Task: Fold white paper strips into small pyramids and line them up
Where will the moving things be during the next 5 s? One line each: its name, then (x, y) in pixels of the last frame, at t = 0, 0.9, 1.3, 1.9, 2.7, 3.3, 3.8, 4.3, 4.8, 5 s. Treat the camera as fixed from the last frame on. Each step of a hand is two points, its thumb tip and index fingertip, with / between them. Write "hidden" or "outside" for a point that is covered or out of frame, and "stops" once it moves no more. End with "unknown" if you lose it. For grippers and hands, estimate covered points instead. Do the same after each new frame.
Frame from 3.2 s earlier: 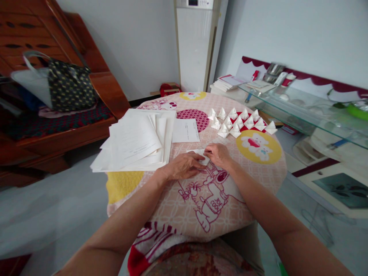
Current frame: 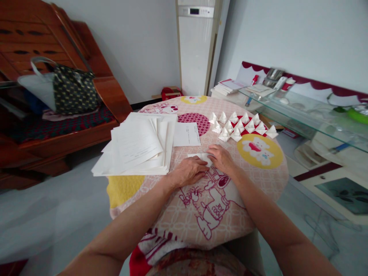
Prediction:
right hand: (209, 155)/(206, 158) (209, 155)/(206, 158) (209, 155)/(204, 156) (217, 155)/(209, 153) (220, 152)/(214, 152) stops

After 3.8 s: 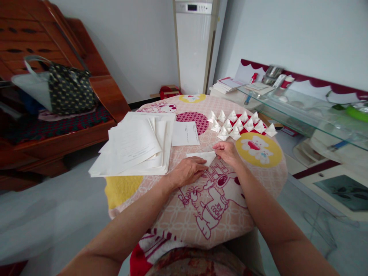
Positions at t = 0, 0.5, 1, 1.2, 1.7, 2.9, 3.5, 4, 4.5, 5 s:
left hand: (203, 172)/(208, 171) (203, 172)/(208, 171) (204, 172)/(208, 171) (203, 172)/(208, 171) (203, 172)/(208, 171) (203, 172)/(209, 169) (203, 172)/(207, 170) (203, 172)/(206, 171) (200, 169)/(199, 171) (195, 161)/(199, 162)
right hand: (216, 152)/(212, 149) (216, 151)/(213, 149) (216, 152)/(214, 150) (216, 152)/(214, 150) (216, 152)/(213, 150) (213, 152)/(215, 157) (210, 154)/(209, 157) (209, 157)/(207, 161) (208, 160)/(205, 163) (208, 160)/(207, 165)

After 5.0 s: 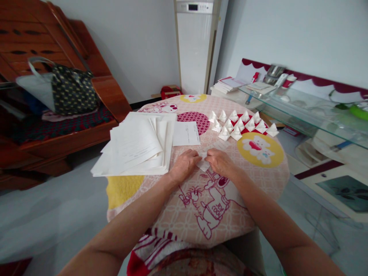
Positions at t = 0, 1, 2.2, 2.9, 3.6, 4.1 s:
left hand: (196, 161)/(200, 162) (193, 163)/(190, 166) (196, 160)/(199, 157) (190, 162)/(196, 164) (192, 164)/(193, 167) (192, 160)/(191, 163)
right hand: (209, 160)/(208, 165) (216, 159)/(215, 165) (213, 159)/(211, 157) (215, 162)/(212, 167) (213, 166)/(212, 171) (210, 161)/(211, 165)

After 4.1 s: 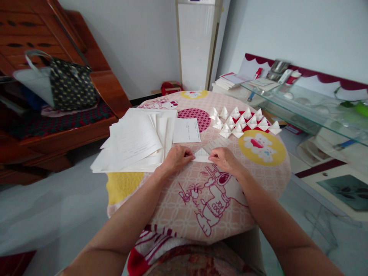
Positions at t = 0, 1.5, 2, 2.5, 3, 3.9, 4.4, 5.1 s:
left hand: (192, 157)/(191, 160) (193, 156)/(191, 159) (192, 157)/(196, 157) (197, 162)/(205, 163) (196, 161)/(205, 163) (198, 158)/(201, 158) (193, 160)/(198, 154) (185, 155)/(195, 149)
right hand: (210, 158)/(211, 163) (210, 158)/(211, 161) (210, 158)/(211, 160) (215, 153)/(212, 155) (207, 161)/(207, 161) (208, 160)/(206, 161) (208, 160)/(206, 161) (205, 158)/(204, 153)

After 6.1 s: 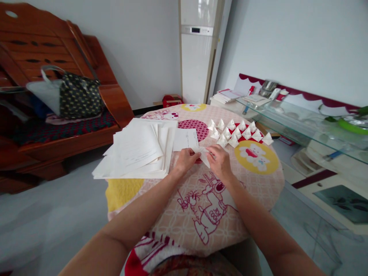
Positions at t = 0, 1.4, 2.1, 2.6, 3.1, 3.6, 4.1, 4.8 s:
small folded white paper: (204, 155) (202, 152) (203, 151) (202, 150) (201, 153) (196, 152) (194, 150) (201, 160)
left hand: (201, 153)/(199, 157) (204, 153)/(204, 157) (198, 154)/(201, 155) (198, 156)/(197, 160) (196, 156)/(197, 160) (192, 153)/(196, 153) (192, 148)/(189, 150) (201, 158)/(199, 164)
right hand: (209, 153)/(204, 151) (205, 155)/(199, 150) (210, 153)/(205, 155) (206, 155)/(203, 155) (207, 156)/(204, 153) (206, 154)/(204, 150) (204, 156)/(200, 157) (206, 156)/(202, 153)

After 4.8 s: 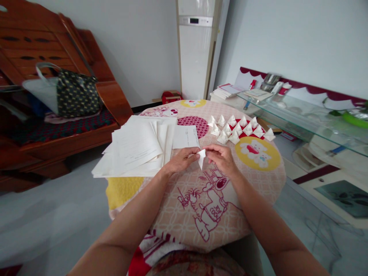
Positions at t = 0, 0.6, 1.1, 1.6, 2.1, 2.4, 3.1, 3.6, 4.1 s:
small folded white paper: (201, 157) (202, 157) (203, 158) (204, 158) (204, 158) (204, 158) (208, 154) (194, 154) (201, 157)
left hand: (201, 156)/(199, 161) (206, 158)/(201, 151) (203, 155)/(200, 156) (201, 152)/(201, 151) (203, 153)/(201, 151) (203, 153)/(200, 150) (202, 153)/(199, 157) (194, 149)/(191, 152) (198, 147)/(195, 158)
right hand: (206, 153)/(202, 150) (206, 153)/(207, 155) (203, 153)/(205, 157) (206, 153)/(206, 157) (207, 151)/(207, 157) (208, 147)/(208, 156) (217, 143)/(218, 150) (212, 151)/(208, 148) (206, 155)/(205, 154)

